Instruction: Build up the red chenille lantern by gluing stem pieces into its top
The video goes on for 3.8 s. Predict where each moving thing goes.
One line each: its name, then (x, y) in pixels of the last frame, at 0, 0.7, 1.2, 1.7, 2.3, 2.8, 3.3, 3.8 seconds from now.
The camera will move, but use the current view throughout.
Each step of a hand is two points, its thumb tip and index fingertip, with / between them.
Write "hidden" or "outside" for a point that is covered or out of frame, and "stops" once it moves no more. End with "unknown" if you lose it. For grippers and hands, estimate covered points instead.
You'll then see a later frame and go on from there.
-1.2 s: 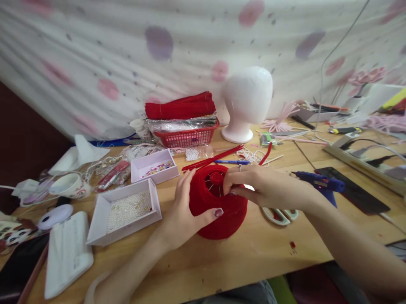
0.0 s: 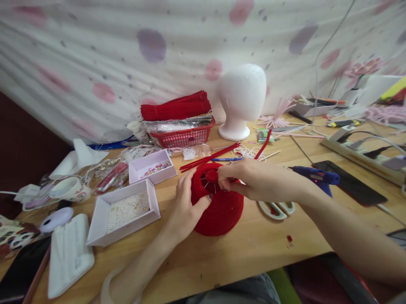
long red chenille stem: (263, 147) (261, 152) (257, 149) (252, 148) (251, 137) (219, 149) (253, 170) (258, 196)
left hand: (207, 194)/(196, 170) (206, 194)/(196, 169) (208, 193)/(198, 170) (206, 193)/(198, 169) (208, 205)/(193, 174) (214, 217)/(180, 180) (196, 224)/(194, 174) (203, 241)/(179, 184)
right hand: (231, 184)/(227, 191) (228, 185)/(223, 189) (227, 184)/(223, 188) (226, 184)/(225, 190) (232, 175)/(227, 184) (234, 174)/(222, 183) (236, 196)/(226, 186) (246, 219)/(284, 177)

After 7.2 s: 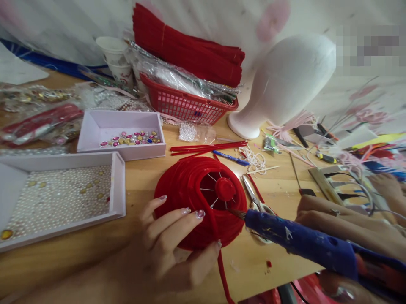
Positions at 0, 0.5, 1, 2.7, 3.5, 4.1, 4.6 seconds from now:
red chenille lantern: (201, 201) (201, 203) (201, 202) (204, 209) (198, 210) (201, 206) (204, 203)
blue hot glue gun: (320, 249) (319, 247) (317, 244) (352, 232) stops
long red chenille stem: (221, 263) (223, 267) (222, 266) (266, 279) (357, 205) (303, 175) (294, 173)
left hand: (197, 232)/(213, 234) (198, 233)/(211, 231) (192, 231)/(209, 245) (191, 240)/(207, 241) (190, 242)/(200, 236) (192, 235)/(198, 222) (192, 228)/(200, 203)

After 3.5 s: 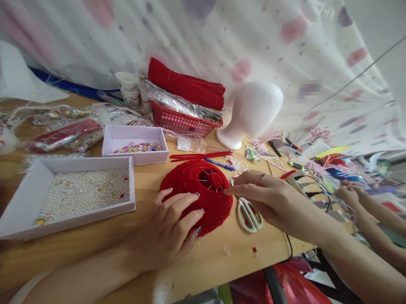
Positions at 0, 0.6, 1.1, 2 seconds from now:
red chenille lantern: (197, 195) (200, 192) (202, 191) (212, 208)
long red chenille stem: (285, 177) (261, 165) (257, 165) hidden
left hand: (192, 222)/(200, 213) (193, 217)/(198, 203) (192, 212)/(199, 190) (185, 199)/(194, 185)
right hand: (250, 193)/(223, 193) (240, 182)/(223, 191) (237, 183)/(224, 193) (246, 210)/(229, 210)

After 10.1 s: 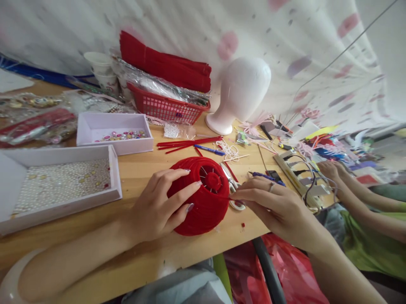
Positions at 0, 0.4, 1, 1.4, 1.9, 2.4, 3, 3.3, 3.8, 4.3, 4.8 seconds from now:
red chenille lantern: (198, 195) (198, 194) (203, 194) (204, 185) (205, 183) (206, 179) (207, 178) (207, 178) (210, 187) (199, 190) (201, 189)
long red chenille stem: (225, 197) (269, 166) (258, 151) (244, 181) hidden hidden hidden hidden hidden hidden hidden
left hand: (183, 198)/(199, 186) (182, 198)/(199, 185) (201, 220)/(197, 175) (172, 181)/(180, 151) (196, 190)/(207, 169) (194, 188)/(204, 171) (194, 187)/(204, 172) (194, 189)/(204, 173) (187, 185)/(202, 173) (183, 188)/(199, 179) (184, 188)/(201, 178)
right hand: (247, 198)/(230, 199) (247, 184)/(223, 189) (237, 174)/(221, 191) (228, 177)/(216, 181) (234, 180)/(211, 180) (240, 181)/(219, 179) (240, 174)/(219, 177) (242, 175)/(221, 175) (235, 182)/(220, 181) (232, 192)/(215, 190) (239, 192)/(215, 187)

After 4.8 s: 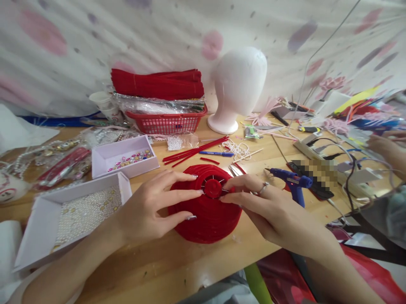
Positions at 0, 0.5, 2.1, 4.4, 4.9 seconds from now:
red chenille lantern: (205, 204) (208, 200) (214, 198) (204, 198) (205, 198)
blue hot glue gun: (292, 182) (292, 182) (292, 182) (303, 219) hidden
long red chenille stem: hidden (246, 198) (268, 182) (245, 232) (243, 235)
left hand: (187, 205)/(202, 193) (188, 207)/(202, 195) (189, 202)/(200, 195) (205, 217)/(215, 215) (204, 217)/(216, 216)
right hand: (248, 201)/(219, 200) (249, 202)/(222, 200) (243, 209)/(223, 203) (276, 212)/(269, 206) unknown

